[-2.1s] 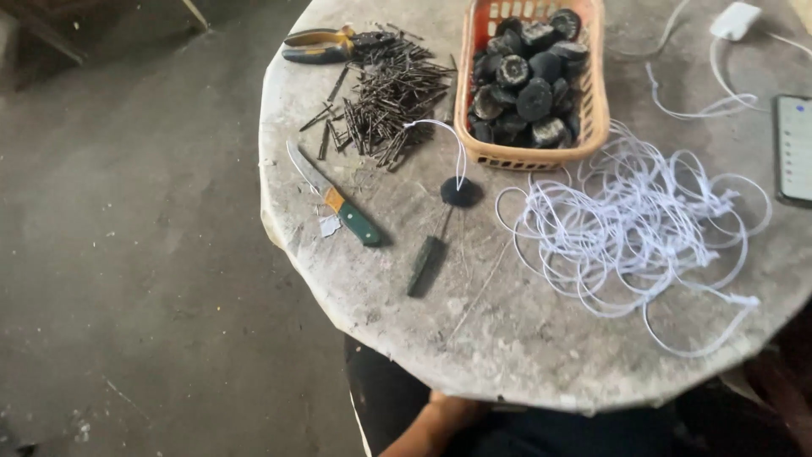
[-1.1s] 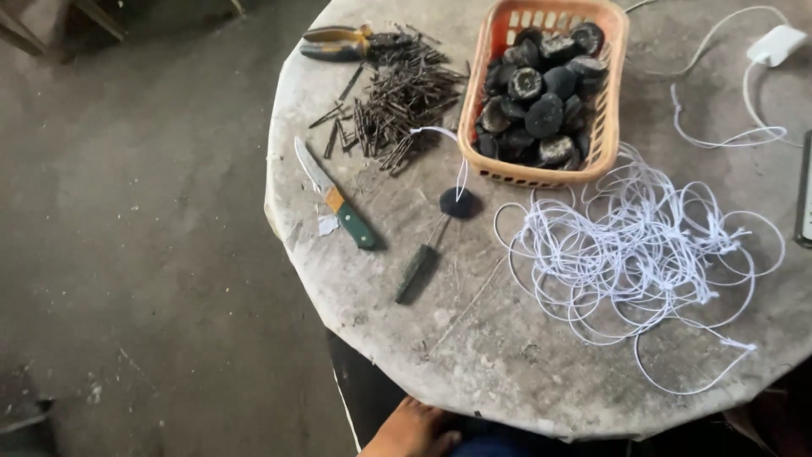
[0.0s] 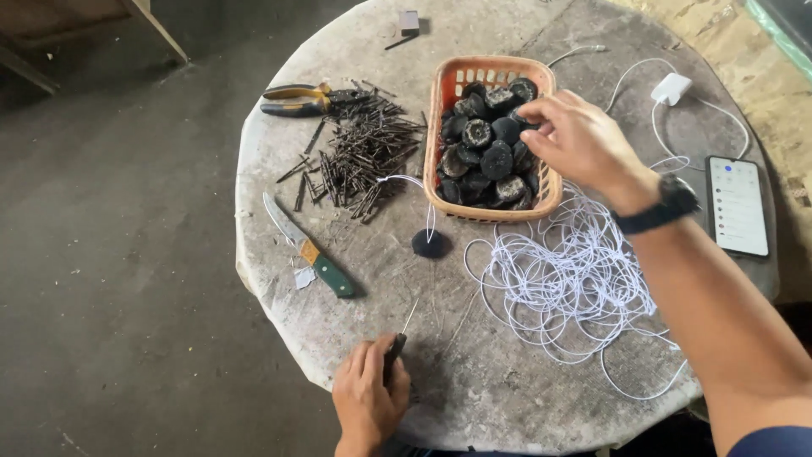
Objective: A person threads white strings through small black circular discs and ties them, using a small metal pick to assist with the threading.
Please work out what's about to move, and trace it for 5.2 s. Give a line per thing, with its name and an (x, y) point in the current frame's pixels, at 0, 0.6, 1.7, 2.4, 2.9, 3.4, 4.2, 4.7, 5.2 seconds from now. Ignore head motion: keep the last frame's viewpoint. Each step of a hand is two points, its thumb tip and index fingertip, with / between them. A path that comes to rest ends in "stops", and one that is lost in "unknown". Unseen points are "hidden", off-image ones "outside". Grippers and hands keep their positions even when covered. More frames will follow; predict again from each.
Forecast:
metal pick with dark handle: (396, 345) (392, 347) (504, 349) (499, 373) (485, 380) (485, 388) (464, 390) (469, 382) (474, 376)
black circular disc: (506, 129) (564, 146) (554, 321) (532, 336) (511, 355) (510, 365) (484, 328) (483, 318) (494, 332)
knotted white string loop: (643, 367) (643, 367) (643, 367) (643, 367) (643, 367) (643, 367) (755, 391) (582, 365) (558, 325)
left hand: (394, 361)/(392, 339) (390, 357)/(389, 336) (495, 359)/(525, 334) (509, 367)/(525, 354) (499, 375)/(521, 355) (510, 374)/(524, 367) (495, 359)/(499, 345) (484, 363)/(494, 325) (488, 365)/(493, 352)
right hand: (524, 138)/(522, 116) (577, 146)/(583, 128) (573, 315)/(545, 305) (555, 324)/(530, 311) (530, 341)/(509, 334) (544, 355)/(522, 337) (798, 352)/(759, 331) (580, 312)/(552, 304) (586, 274)/(554, 258)

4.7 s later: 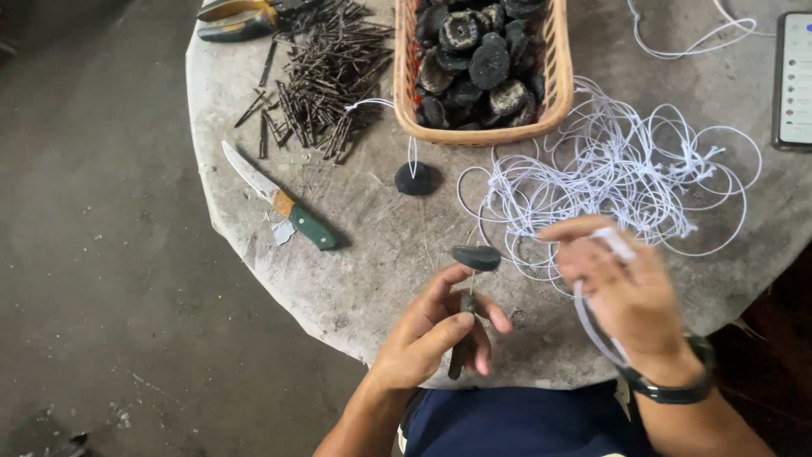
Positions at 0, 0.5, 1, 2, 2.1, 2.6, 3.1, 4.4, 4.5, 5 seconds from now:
black circular disc: (476, 256) (489, 272) (512, 299) (508, 304) (506, 303) (490, 321) (481, 307) (517, 281) (516, 283) (531, 272)
knotted white string loop: (591, 298) (565, 259) (535, 261) (532, 256) (531, 256) (537, 250) (536, 259) (560, 322) (561, 321) (578, 321)
left hand: (470, 314)/(482, 268) (474, 316)/(481, 300) (484, 332)/(497, 323) (477, 334)/(488, 322) (476, 334)/(485, 323) (480, 343)/(488, 330) (475, 323)/(482, 322) (494, 318)/(513, 293) (493, 322)/(513, 296) (484, 321)/(485, 306)
right hand: (586, 247)/(551, 239) (593, 200)/(552, 182) (556, 205)/(523, 181) (551, 192)/(516, 185) (550, 192)/(516, 185) (567, 176)/(533, 170) (624, 170)/(593, 146) (525, 289)/(519, 262) (524, 293)/(517, 267) (541, 290)/(541, 259)

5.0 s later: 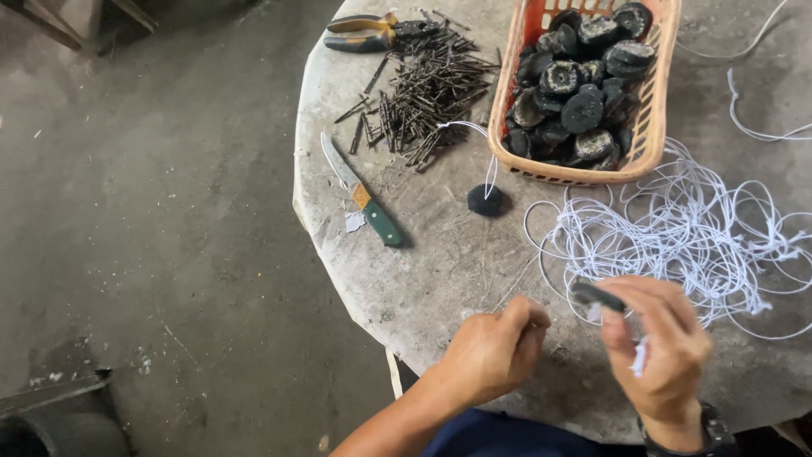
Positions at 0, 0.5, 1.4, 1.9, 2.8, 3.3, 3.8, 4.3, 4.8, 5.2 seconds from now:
black circular disc: (596, 297) (666, 287) (663, 289) (682, 289) (595, 282) (574, 279) (578, 282) (591, 287) (591, 292) (596, 293)
knotted white string loop: (638, 352) (704, 340) (707, 345) (724, 347) (633, 309) (629, 315) (638, 317) (657, 329) (656, 334) (642, 328)
small dark nail: hidden hidden hidden hidden (496, 199) (574, 268) (584, 273) (584, 284) (589, 291) (592, 299)
left hand: (538, 335)/(541, 321) (428, 167)/(433, 169) (414, 168)/(399, 166) (392, 149)/(388, 149) (483, 183)/(483, 190) (567, 260)/(563, 253) (570, 266)/(565, 269) (576, 288)/(564, 288) (577, 292)/(553, 302) (588, 300)/(570, 296)
right hand: (606, 314)/(607, 288) (673, 305)/(673, 294) (673, 301)/(672, 286) (689, 303)/(689, 289) (615, 288)/(602, 292) (603, 291)/(584, 267) (611, 291)/(585, 267) (633, 293)/(590, 268) (628, 295)/(582, 276) (615, 294)/(586, 280)

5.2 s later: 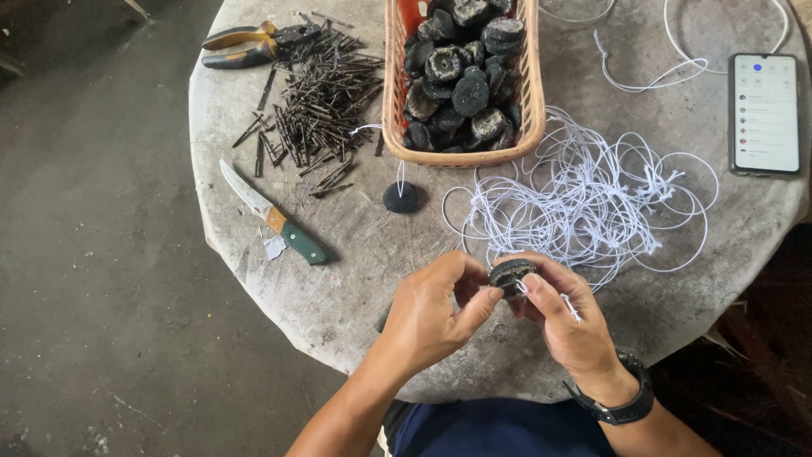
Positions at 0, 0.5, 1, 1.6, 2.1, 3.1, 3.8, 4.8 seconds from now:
black circular disc: (513, 277) (501, 282) (456, 276) (430, 272) (433, 296) (420, 189) stops
knotted white string loop: (558, 301) (544, 307) (564, 287) (506, 287) (543, 281) (456, 181) (450, 185) (463, 172)
small dark nail: (502, 288) (478, 282) (455, 276) (427, 274) (434, 298) hidden hidden hidden
orange basket of black discs: (463, 71) (463, 71) (463, 71) (463, 71) (463, 71) (463, 71) (469, 20) (500, 24)
left hand: (497, 292)/(484, 289) (494, 292)/(481, 295) (443, 281)/(447, 287) (414, 282)/(421, 292) (421, 299)/(435, 298) (389, 268)/(381, 247) (418, 122)/(413, 82) (414, 196)/(412, 172)
right hand: (525, 277)/(500, 267) (515, 285)/(486, 262) (616, 269)/(563, 257) (557, 309)/(551, 306) (632, 282)/(604, 293) (479, 167)/(470, 164) (514, 99)/(520, 87) (526, 126)/(515, 84)

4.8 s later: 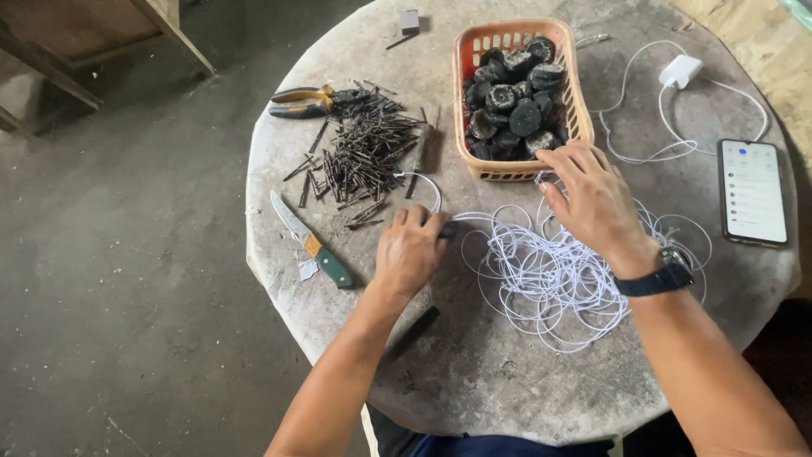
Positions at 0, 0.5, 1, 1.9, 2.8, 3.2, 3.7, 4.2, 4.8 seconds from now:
black circular disc: (447, 228) (433, 212) (446, 192) hidden (455, 198) (449, 203) (443, 208) (437, 213) (437, 213)
knotted white string loop: (488, 221) (476, 211) (461, 239) (456, 241) (444, 201) (511, 200) (502, 230) (486, 187) (486, 187)
tangled bunch of white strings: (561, 272) (583, 268) (548, 327) (519, 336) (508, 332) (513, 328) (504, 345) (514, 342) (514, 342)
loose white string: (643, 154) (643, 154) (643, 154) (643, 154) (643, 154) (643, 154) (643, 154) (638, 162) (608, 239)
left hand: (442, 240)/(442, 218) (438, 225)/(432, 202) (459, 200)/(443, 175) (473, 205)/(481, 201) (457, 183)/(470, 175) (506, 182)/(513, 159) (508, 194)/(496, 175) (446, 312)/(442, 289) (349, 258)/(342, 279)
right hand: (546, 187)/(538, 152) (532, 246)/(532, 212) (504, 349)/(494, 305) (491, 319)/(485, 263) (505, 281)/(509, 272) (521, 308)/(518, 285) (533, 338)/(523, 314) (639, 202)/(645, 189) (630, 273)/(631, 272)

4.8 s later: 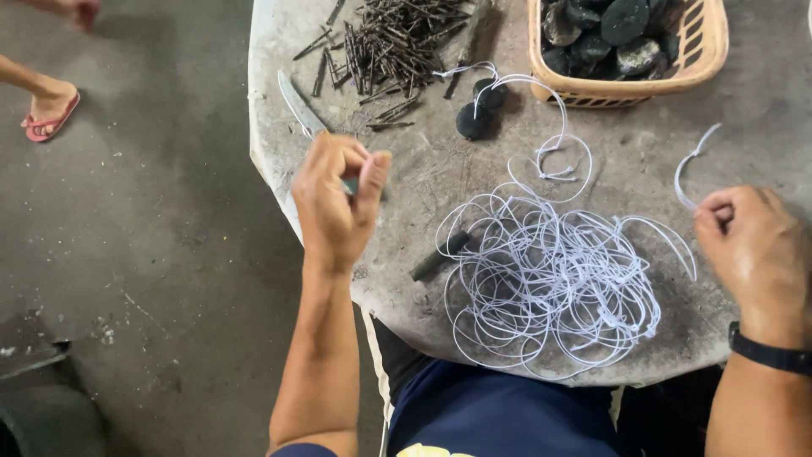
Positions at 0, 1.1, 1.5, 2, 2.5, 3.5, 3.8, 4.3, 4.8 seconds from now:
metal pick with dark handle: (443, 254) (443, 254) (443, 254) (443, 254) (392, 252) (448, 266) (335, 237) (556, 251) (558, 253)
green-handled knife: (318, 135) (333, 138) (329, 132) (328, 108) stops
black circular disc: hidden hidden outside (672, 160) (652, 200) (670, 208) (663, 212) (631, 214) (640, 213)
left hand: (383, 158)/(371, 183) (361, 171)/(351, 155) (352, 170)/(341, 151) (421, 205)/(411, 192) (390, 266)/(399, 234) (462, 279)/(450, 264) (354, 252)/(338, 228) (549, 264)/(571, 231) (549, 266)/(577, 238)
right hand: (704, 215)/(704, 214) (608, 6)/outside outside (703, 169)/(699, 160) (680, 211)/(676, 192) (685, 230)/(695, 213) (681, 229)/(680, 212) (647, 230)/(651, 216) (650, 234)/(661, 221)

